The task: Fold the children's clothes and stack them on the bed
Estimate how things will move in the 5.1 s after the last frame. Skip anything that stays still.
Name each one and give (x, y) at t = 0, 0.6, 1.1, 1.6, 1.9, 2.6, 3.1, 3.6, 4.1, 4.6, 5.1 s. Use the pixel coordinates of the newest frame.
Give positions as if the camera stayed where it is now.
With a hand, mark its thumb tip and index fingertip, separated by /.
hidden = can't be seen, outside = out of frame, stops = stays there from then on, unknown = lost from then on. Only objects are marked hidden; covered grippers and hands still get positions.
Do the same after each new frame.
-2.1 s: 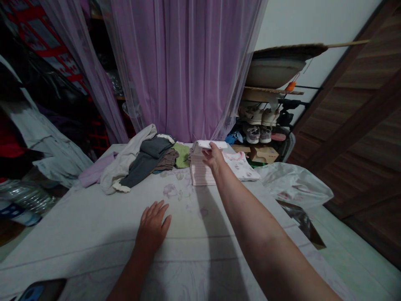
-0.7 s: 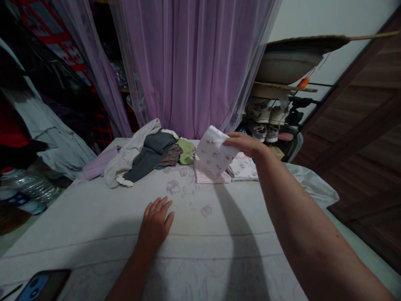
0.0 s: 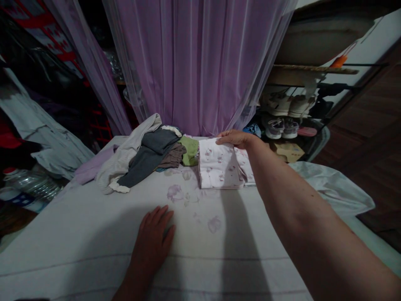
left hand: (171, 226)/(173, 213) (171, 225)/(172, 213) (170, 224)/(172, 212) (171, 224)/(172, 213) (171, 225)/(172, 213) (170, 225)/(172, 213) (169, 224)/(172, 213) (169, 221)/(172, 211) (171, 222)/(172, 206) (172, 240)/(167, 219) (172, 248)/(166, 225)
right hand: (216, 143)/(214, 141) (225, 185)/(211, 174) (228, 181)/(220, 179) (227, 165)/(229, 164) (224, 162)/(228, 163) (204, 159)/(205, 150) (201, 160)/(204, 152) (206, 178)/(211, 169) (215, 249)/(209, 232) (228, 272)/(217, 258) (228, 263)/(219, 252)

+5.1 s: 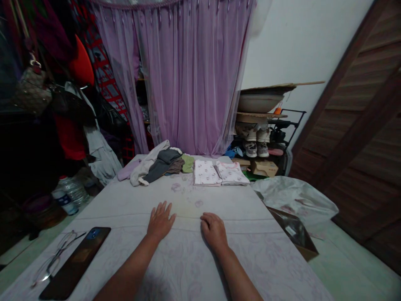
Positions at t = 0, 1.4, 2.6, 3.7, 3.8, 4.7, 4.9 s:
light grey ribbed pants: (147, 162) (147, 162) (147, 162) (147, 162) (147, 162) (173, 171) (179, 177)
left hand: (174, 216)/(171, 205) (171, 218)/(170, 209) (172, 218)/(173, 208) (155, 189)/(152, 181) (149, 183)/(145, 178) (171, 177)/(176, 181) (185, 191)/(192, 193)
right hand: (205, 222)/(201, 218) (229, 177)/(224, 180) (212, 199)/(210, 195) (204, 198)/(202, 198) (204, 198)/(202, 198) (205, 196)/(202, 197) (207, 194)/(201, 195)

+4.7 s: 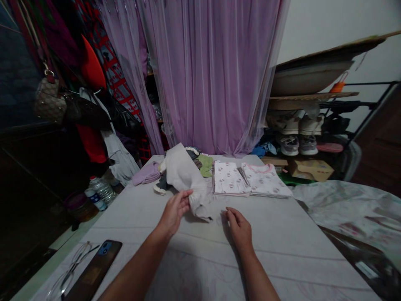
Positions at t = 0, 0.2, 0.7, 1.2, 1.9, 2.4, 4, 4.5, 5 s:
light grey ribbed pants: (187, 178) (196, 184) (193, 185) (196, 201) (204, 236) (206, 236) (216, 234) (212, 235) (213, 235)
left hand: (184, 190)/(191, 192) (203, 206)/(211, 206) (206, 210)/(214, 204) (166, 220)/(169, 218) (172, 219)/(168, 219) (175, 199)/(178, 195) (159, 224)/(167, 225) (132, 250)/(137, 247) unknown
right hand: (229, 212)/(225, 210) (232, 210)/(224, 208) (222, 219)/(217, 223) (251, 228)/(240, 215) (259, 226)/(257, 227) (242, 225)/(244, 219) (277, 240)/(281, 227) (280, 251)/(285, 236) (279, 247)/(285, 236)

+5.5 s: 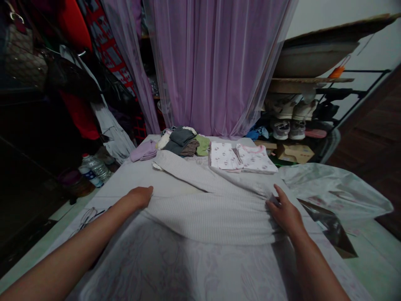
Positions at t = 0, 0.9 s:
left hand: (145, 203)/(150, 195) (143, 184)/(147, 180)
right hand: (266, 200)/(274, 186) (270, 192)/(275, 191)

